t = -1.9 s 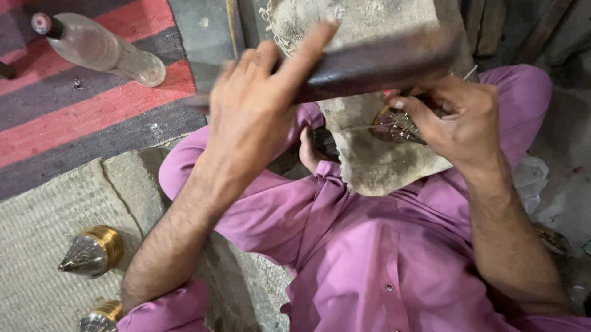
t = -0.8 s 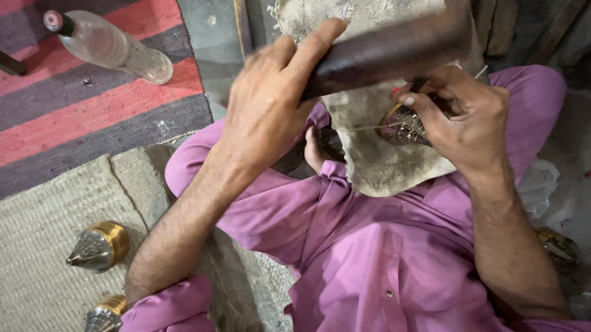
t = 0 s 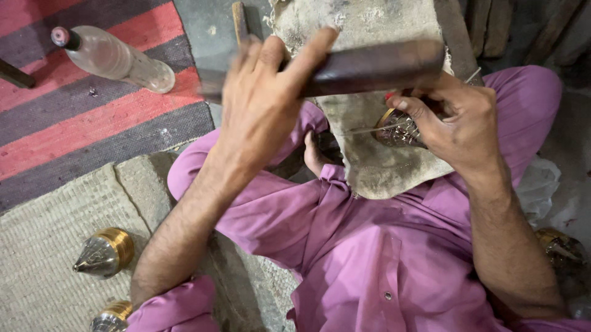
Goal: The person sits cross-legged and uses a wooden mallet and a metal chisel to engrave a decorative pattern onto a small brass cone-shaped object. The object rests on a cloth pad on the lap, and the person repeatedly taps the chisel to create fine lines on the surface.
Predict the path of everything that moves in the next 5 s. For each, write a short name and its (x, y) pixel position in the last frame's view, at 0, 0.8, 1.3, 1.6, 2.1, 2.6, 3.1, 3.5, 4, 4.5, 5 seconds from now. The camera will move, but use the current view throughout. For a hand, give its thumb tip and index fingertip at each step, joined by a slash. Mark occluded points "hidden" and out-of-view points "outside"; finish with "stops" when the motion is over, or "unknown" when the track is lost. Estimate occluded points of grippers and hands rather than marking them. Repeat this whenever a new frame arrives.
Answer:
dark wooden mallet: (328, 74) (310, 68) (314, 81) (294, 76) (319, 75) (324, 68) (321, 57) (317, 56) (309, 61) (316, 55) (327, 41)
metal chisel: hidden (416, 80) (410, 81) (407, 82) (400, 93) (400, 89) (398, 90) (396, 90) (410, 80) (407, 83) (400, 87)
left hand: (294, 81)/(327, 34) (291, 105)/(297, 37) (278, 85)/(321, 38) (271, 71)/(315, 27) (284, 79)/(324, 33) (284, 79)/(322, 23) (281, 68)/(324, 22) (280, 68)/(326, 25) (287, 96)/(301, 23) (304, 91)/(308, 10) (277, 53)/(333, 14)
right hand: (398, 100)/(406, 97) (413, 91)/(410, 78) (403, 100)/(411, 102) (396, 89)/(395, 81) (393, 101)/(409, 95) (392, 100)/(401, 92) (392, 102)/(394, 86) (391, 106)/(393, 88) (399, 90)/(398, 74) (400, 93)/(398, 82) (392, 98)/(397, 97)

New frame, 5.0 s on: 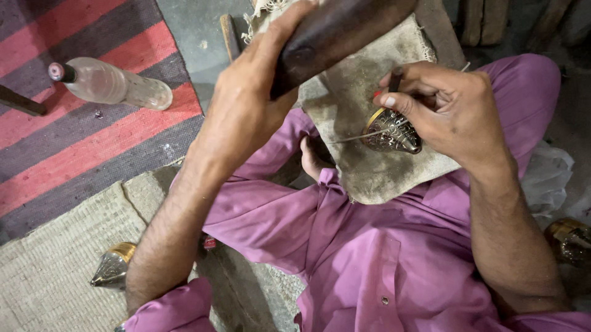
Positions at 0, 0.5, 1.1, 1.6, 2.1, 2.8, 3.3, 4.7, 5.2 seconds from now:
dark wooden mallet: (314, 46) (313, 61) (315, 68) (309, 65) (314, 45) (292, 70) (315, 69) (343, 44) (348, 44)
metal chisel: (393, 86) (397, 81) (395, 80) (392, 82) (391, 82) (404, 85) (410, 90) (401, 84) (397, 85)
left hand: (266, 62)/(316, 20) (290, 94)/(306, 20) (274, 78)/(316, 24) (278, 72)/(317, 16) (288, 80)/(306, 7) (270, 85)/(292, 33) (286, 96)/(318, 31) (293, 64)/outside (283, 47)/(334, 5)
right hand: (386, 97)/(391, 96) (389, 90)/(396, 74) (392, 91)/(401, 94) (387, 90)/(395, 93) (382, 91)/(383, 79) (391, 94)/(391, 77) (397, 100)/(404, 83) (387, 92)/(392, 82) (386, 90)/(389, 80)

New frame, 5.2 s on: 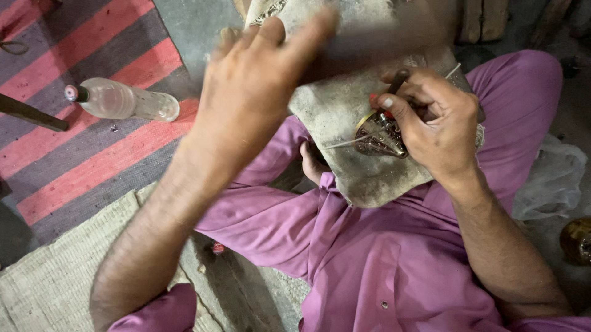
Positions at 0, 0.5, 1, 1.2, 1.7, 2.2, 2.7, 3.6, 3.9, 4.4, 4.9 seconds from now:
dark wooden mallet: (332, 53) (300, 57) (279, 93) (281, 147) (281, 163) (281, 163) (281, 163) (297, 153) (295, 147) (294, 125) (297, 118)
metal chisel: (395, 87) (394, 89) (461, 74) (485, 76) (433, 93) (441, 106) (516, 90) (401, 93) (407, 91) hidden hidden
engraved brass cone: (380, 135) (380, 135) (380, 135) (380, 135) (395, 125) (385, 120) (387, 129) stops
left hand: (278, 58)/(322, 15) (281, 46)/(327, 6) (279, 129)/(266, 72) (291, 170)/(276, 121) (383, 158)/(383, 95) (394, 135)/(362, 106) (378, 152)/(347, 135) (312, 171)/(294, 146) (318, 162)/(294, 140) (292, 125)/(307, 70) (297, 124)/(301, 66)
right hand: (384, 93)/(386, 83) (381, 96)/(386, 88) (446, 78)/(448, 71) (470, 85)/(470, 85) (428, 95)/(417, 82) (438, 108)/(432, 99) (505, 92)/(498, 90) (393, 105)/(395, 88) (398, 96)/(399, 85) (402, 91)/(407, 80) (401, 91)/(407, 82)

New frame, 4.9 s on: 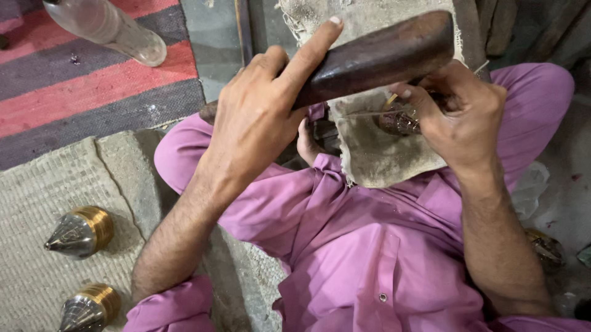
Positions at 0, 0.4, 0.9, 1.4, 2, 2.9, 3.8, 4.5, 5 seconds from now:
dark wooden mallet: (337, 72) (342, 63) (324, 65) (327, 57) (313, 63) (261, 112) (317, 77) (322, 44) (325, 65)
metal chisel: hidden hidden (405, 86) (404, 82) (402, 82) (424, 71) hidden (404, 78) (402, 77)
left hand: (304, 95)/(331, 26) (287, 72)/(331, 24) (303, 65)/(344, 14) (295, 74)/(330, 10) (280, 64)/(316, 16) (275, 130)/(253, 106) (288, 89)/(310, 34) (295, 94)/(297, 20) (285, 79)/(322, 18)
right hand: (407, 84)/(415, 77) (409, 84)/(415, 84) (401, 81)/(408, 76) (397, 87)/(403, 82) (397, 91)/(401, 76) (410, 80)/(411, 69) (396, 87)/(400, 80) (398, 86)/(402, 73) (396, 84)/(406, 82)

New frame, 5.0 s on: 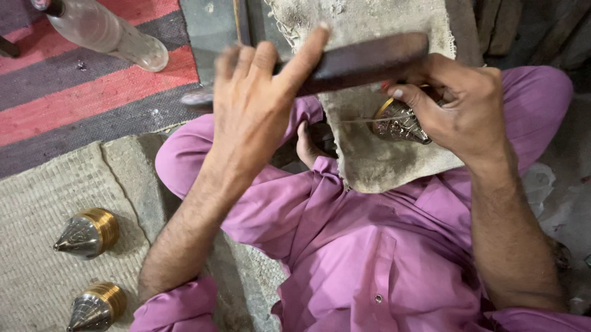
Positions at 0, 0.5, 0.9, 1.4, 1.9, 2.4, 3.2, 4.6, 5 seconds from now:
dark wooden mallet: (316, 73) (315, 63) (311, 65) (290, 61) (310, 59) (292, 63) (327, 39) (299, 52) (328, 46)
metal chisel: (401, 79) (399, 78) (397, 78) (402, 74) (401, 71) (405, 66) (400, 69) (417, 75) (413, 78)
left hand: (283, 83)/(317, 23) (284, 80)/(315, 20) (281, 71)/(311, 19) (264, 72)/(299, 21) (297, 92)/(298, 23) (267, 66)/(309, 11) (292, 74)/(318, 2) (283, 88)/(294, 12) (297, 81)/outside
right hand: (396, 85)/(406, 83) (391, 85)/(404, 86) (394, 93)/(401, 84) (398, 88)/(397, 72) (395, 81)/(397, 72) (400, 77)/(400, 66) (397, 78)/(404, 64) (406, 80)/(408, 63) (402, 85)/(408, 76)

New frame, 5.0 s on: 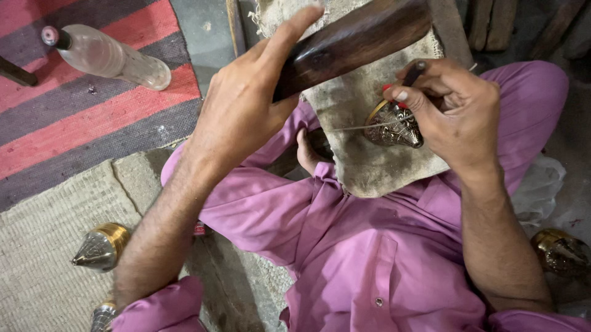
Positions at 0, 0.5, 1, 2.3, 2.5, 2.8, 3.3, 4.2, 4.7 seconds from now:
dark wooden mallet: (319, 57) (298, 54) (323, 54) (319, 40) (309, 41) (299, 58) (282, 145) (275, 161) (275, 161)
metal chisel: (409, 80) (412, 73) (406, 79) (404, 77) (403, 76) (423, 75) (472, 89) (471, 96) (496, 70)
engraved brass cone: (393, 124) (393, 124) (393, 124) (393, 124) (393, 124) (393, 124) (393, 124) (384, 112) (389, 113)
left hand: (293, 92)/(313, 6) (273, 52)/outside (294, 58)/outside (294, 56)/outside (289, 39)/(327, 0) (272, 78)/(296, 22) (291, 167)/(272, 115) (392, 137)/(374, 100) (377, 144)/(357, 132)
right hand: (398, 87)/(404, 78) (398, 81)/(403, 78) (394, 86)/(410, 83) (394, 88)/(398, 78) (393, 87)/(397, 75) (415, 73)/(415, 71) (472, 87)/(465, 90) (469, 93)/(458, 97) (482, 71)/(482, 63)

